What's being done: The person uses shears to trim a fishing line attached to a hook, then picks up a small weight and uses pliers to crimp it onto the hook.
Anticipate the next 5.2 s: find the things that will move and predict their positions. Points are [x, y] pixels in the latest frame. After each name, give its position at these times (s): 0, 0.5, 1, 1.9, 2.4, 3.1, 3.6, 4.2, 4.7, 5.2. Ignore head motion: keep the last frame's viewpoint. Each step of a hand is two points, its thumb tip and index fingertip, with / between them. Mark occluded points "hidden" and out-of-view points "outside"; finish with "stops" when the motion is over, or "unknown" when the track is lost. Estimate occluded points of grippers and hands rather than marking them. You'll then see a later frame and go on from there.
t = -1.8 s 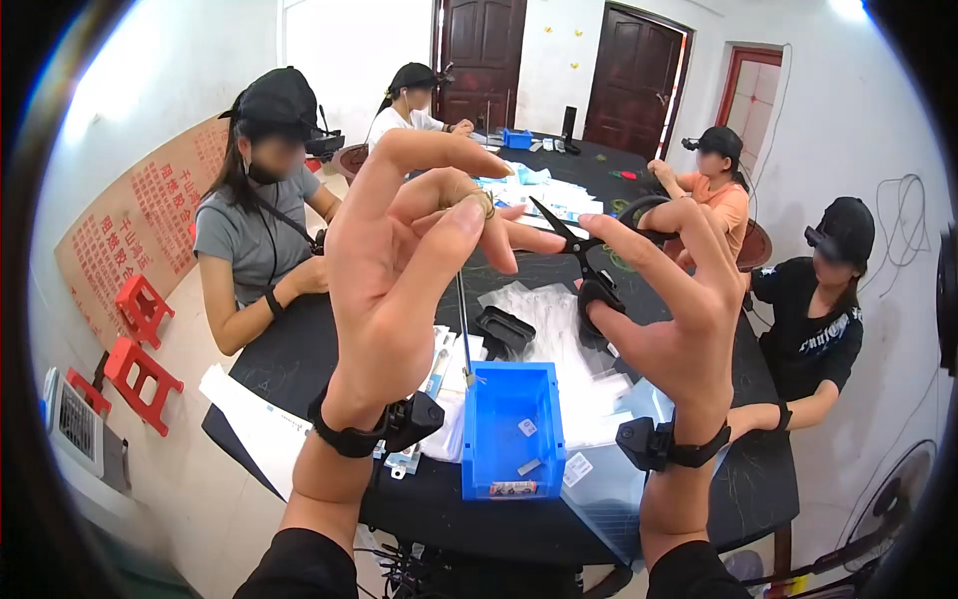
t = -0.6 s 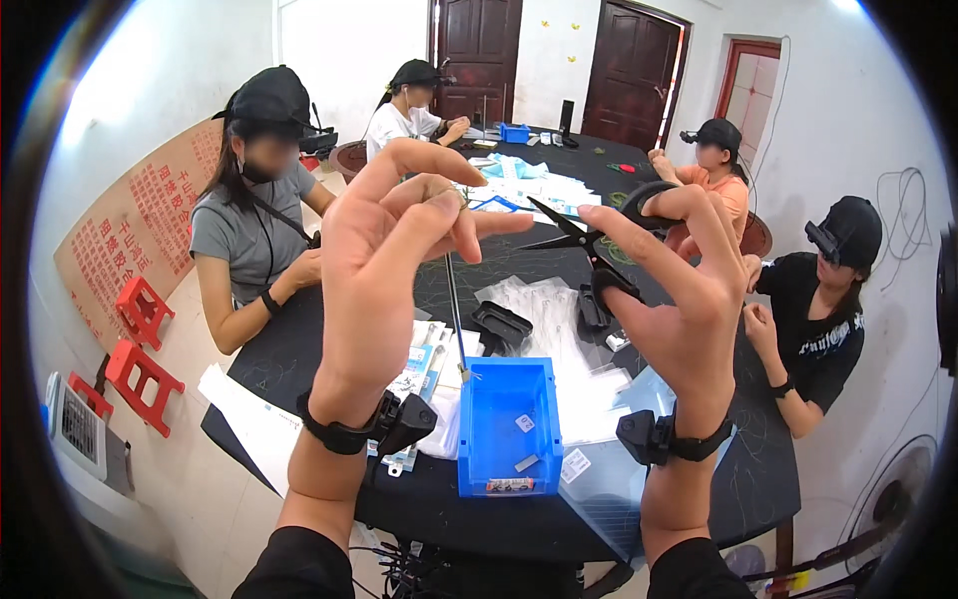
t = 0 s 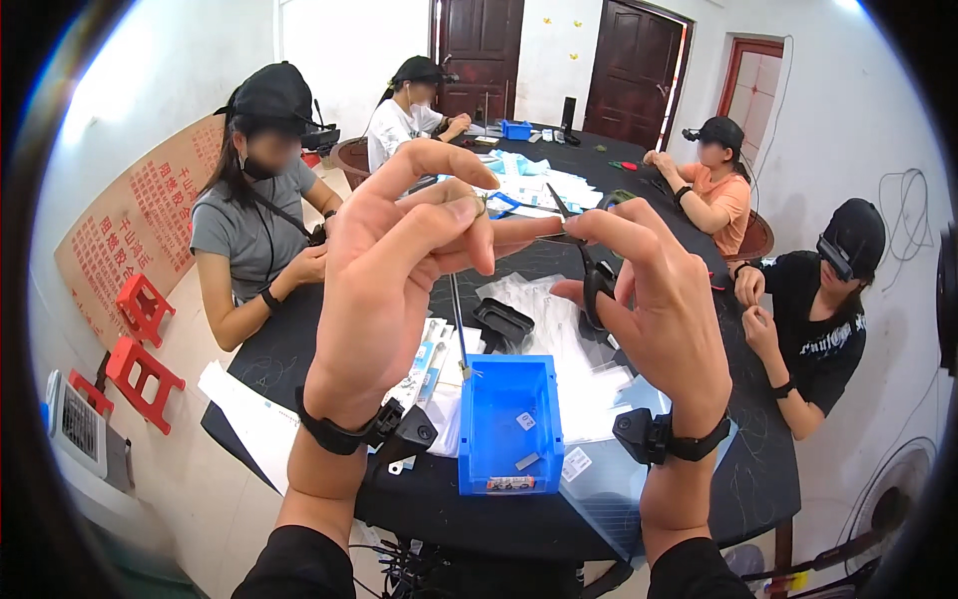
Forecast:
small black scissors: [581, 246] [572, 246] [560, 279] [584, 264] [579, 262] [575, 258] [572, 254] [575, 255] [565, 255] [564, 254]
green fishing line with hooks: [482, 204] [477, 199] [453, 206] [525, 238] [535, 241] [526, 241] [526, 236] [525, 228] stops
left hand: [451, 198]/[486, 176] [446, 196]/[481, 177] [429, 202]/[452, 191] [507, 242]/[481, 135] [523, 253]/[489, 135] [510, 254]/[481, 135] [505, 245]/[483, 128] [509, 232]/[491, 121] [514, 240]/[489, 124] [514, 240]/[494, 127]
right hand: [566, 288]/[563, 216] [565, 296]/[570, 217] [562, 327]/[593, 270] [586, 294]/[572, 222] [583, 299]/[568, 221] [577, 298]/[568, 219] [574, 292]/[569, 219] [549, 295]/[555, 225] [533, 300]/[556, 223] [548, 292]/[556, 226]

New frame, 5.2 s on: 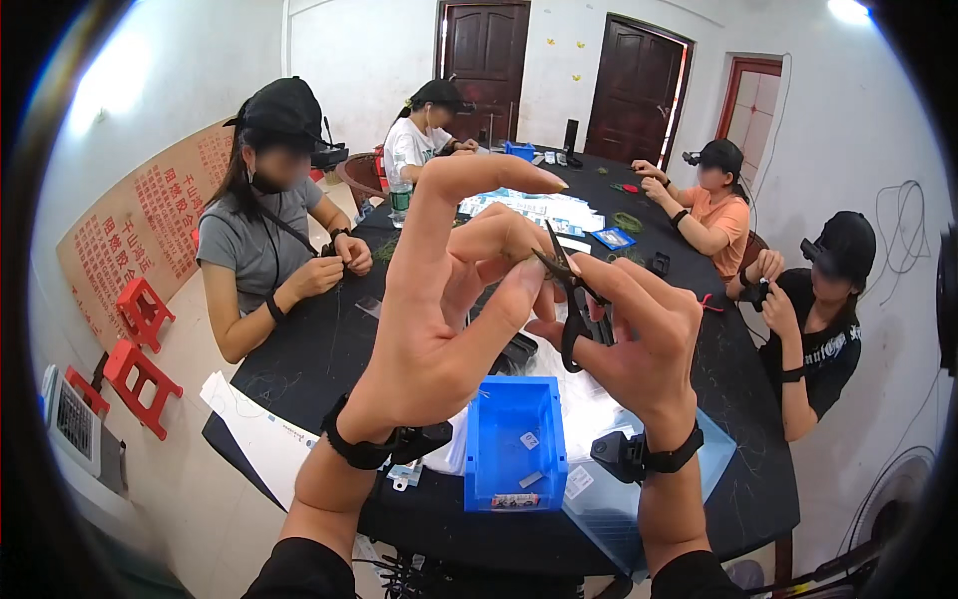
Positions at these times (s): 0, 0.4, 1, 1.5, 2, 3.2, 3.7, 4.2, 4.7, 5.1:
small black scissors: [572, 282] [570, 280] [583, 281] [576, 298] [571, 295] [581, 291] [631, 277] [633, 316] [584, 371] [574, 382]
green fishing line with hooks: [540, 261] [540, 259] [544, 266] [547, 278] [539, 276] [538, 273] [490, 229] [493, 228] [497, 225] [488, 241]
left hand: [531, 271]/[514, 164] [529, 269]/[511, 164] [529, 271]/[509, 157] [525, 280]/[500, 156] [523, 280]/[502, 154] [519, 275]/[501, 152] [466, 225]/[475, 125] [450, 243]/[481, 153] [444, 253]/[484, 159] [473, 250]/[497, 190]
right hand: [556, 318]/[566, 256] [564, 316]/[564, 258] [568, 322]/[576, 262] [563, 336]/[576, 269] [556, 321]/[576, 269] [573, 315]/[571, 262] [624, 278]/[631, 243] [624, 330]/[636, 315] [588, 390]/[586, 365] [585, 316]/[588, 308]

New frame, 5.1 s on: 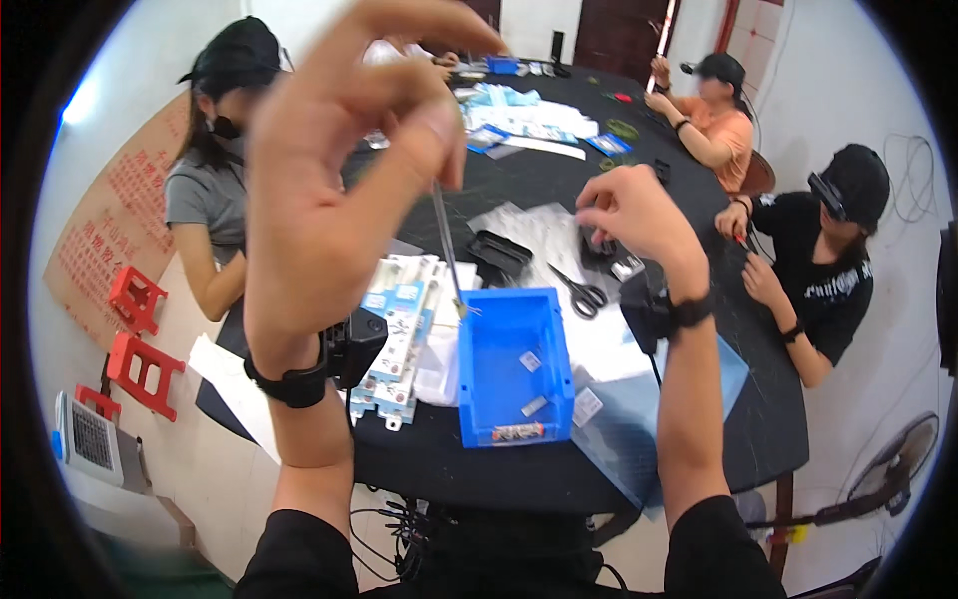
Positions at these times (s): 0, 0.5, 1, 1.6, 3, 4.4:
green fishing line with hooks: [454, 108] [503, 184] [506, 183] [511, 143] [437, 157] [451, 159]
left hand: [433, 120]/[462, 46] [490, 183]/[514, 93] [494, 164]/[516, 91] [477, 152]/[486, 84] [423, 173]/[431, 194] [445, 176]/[466, 190]
right hand: [585, 219]/[588, 210] [530, 201]/[523, 170] [525, 199]/[535, 176] [523, 159]/[499, 151] [448, 153]/[456, 159] [458, 150]/[463, 170]

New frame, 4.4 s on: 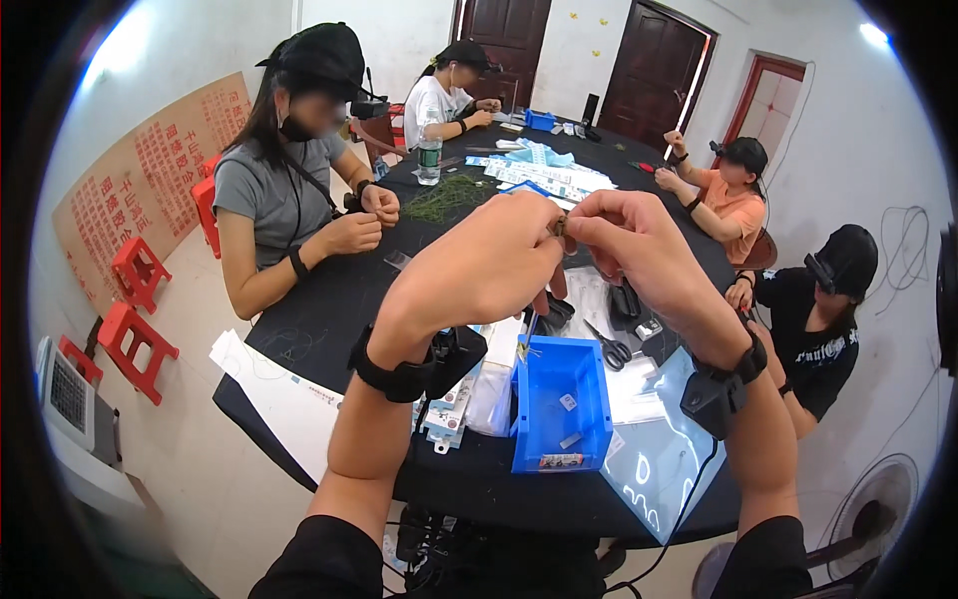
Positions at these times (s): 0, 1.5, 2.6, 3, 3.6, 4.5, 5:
green fishing line with hooks: [560, 226] [556, 229] [559, 228] [549, 203] [548, 210] [560, 212] [568, 215]
left hand: [561, 241]/[564, 253] [552, 245]/[555, 248] [530, 304]/[516, 280] [547, 304]/[511, 314] [539, 330]/[542, 326] [532, 337]/[545, 333] [532, 336]/[542, 332]
right hand: [568, 220]/[563, 236] [560, 225]/[564, 220] [557, 226]/[566, 220] [619, 289]/[618, 279] [619, 416]/[627, 401] [649, 414]/[649, 398] [593, 254]/[600, 245]

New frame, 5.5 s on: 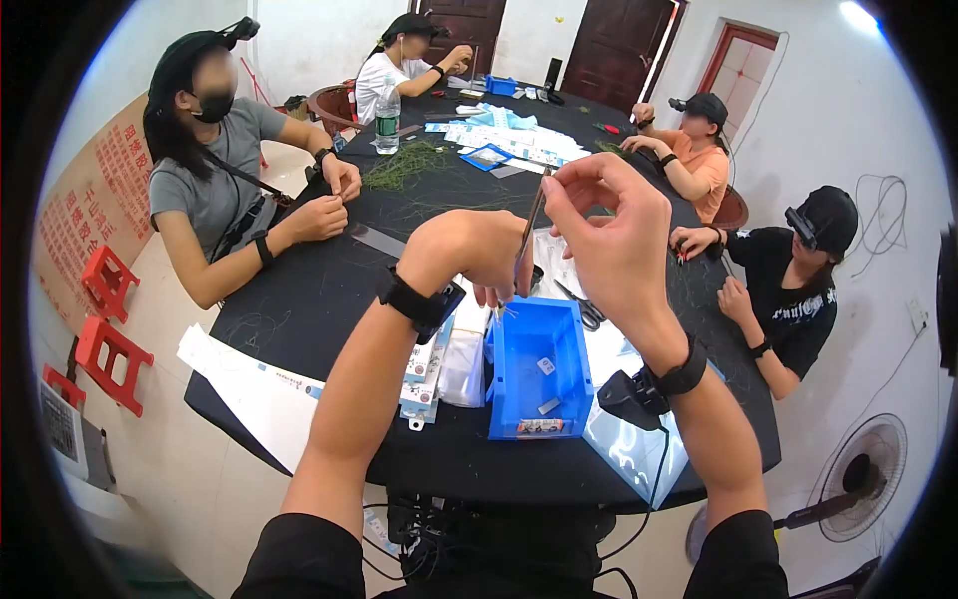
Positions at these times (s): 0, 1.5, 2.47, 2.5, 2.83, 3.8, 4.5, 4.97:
green fishing line with hooks: [546, 175] [549, 173] [525, 148] [525, 148] [528, 151] [551, 175] [540, 172] [538, 173]
clear plastic strip: hidden hidden [601, 358] [601, 361] [619, 352] [601, 120] [613, 125] [610, 124]
right hand: [547, 190]/[556, 188] [556, 191]/[562, 190] [617, 375]/[614, 366] [618, 373]/[614, 364] [652, 366]/[635, 353] [589, 140]/[604, 119] [602, 142]/[610, 127] [592, 142]/[601, 126]

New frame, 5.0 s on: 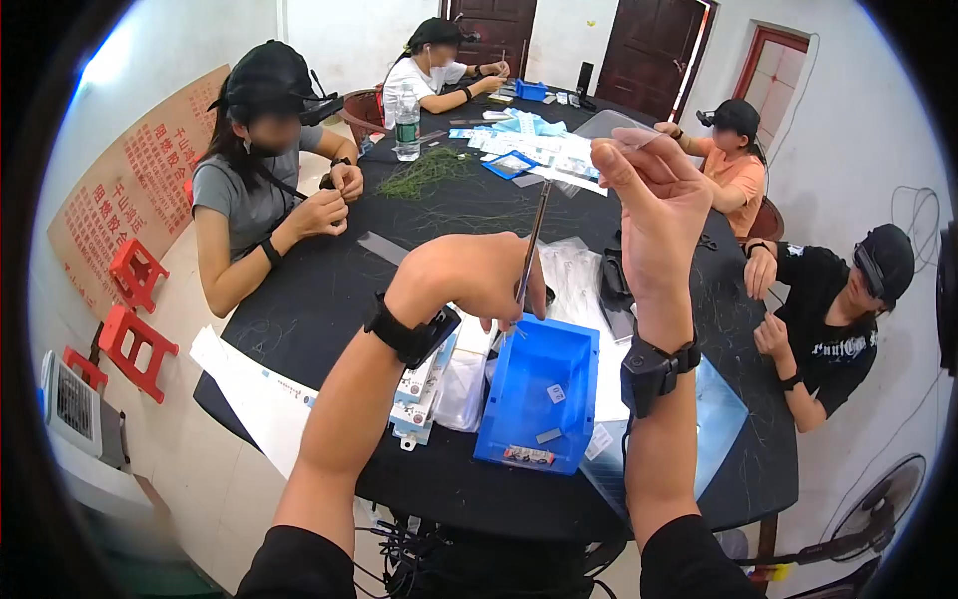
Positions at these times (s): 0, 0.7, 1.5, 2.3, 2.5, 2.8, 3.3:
green fishing line with hooks: [546, 186] [532, 182] [518, 177] [506, 169] [503, 147] [487, 48] [599, 118]
clear plastic strip: [617, 130] [516, 145] [496, 202] [509, 229] [506, 214] [540, 80] [608, 213]
left hand: [511, 318]/[528, 314] [502, 315]/[533, 287] [478, 128]/[488, 143] [499, 175]/[494, 175] [499, 144]/[498, 141] [449, 75]/outside [545, 136]/[568, 91]
right hand: [595, 152]/[608, 132] [523, 223]/[524, 191] [511, 285]/[518, 273] [500, 309]/[511, 295] [495, 298]/[506, 274] [500, 237]/[536, 124] [624, 279]/[636, 216]

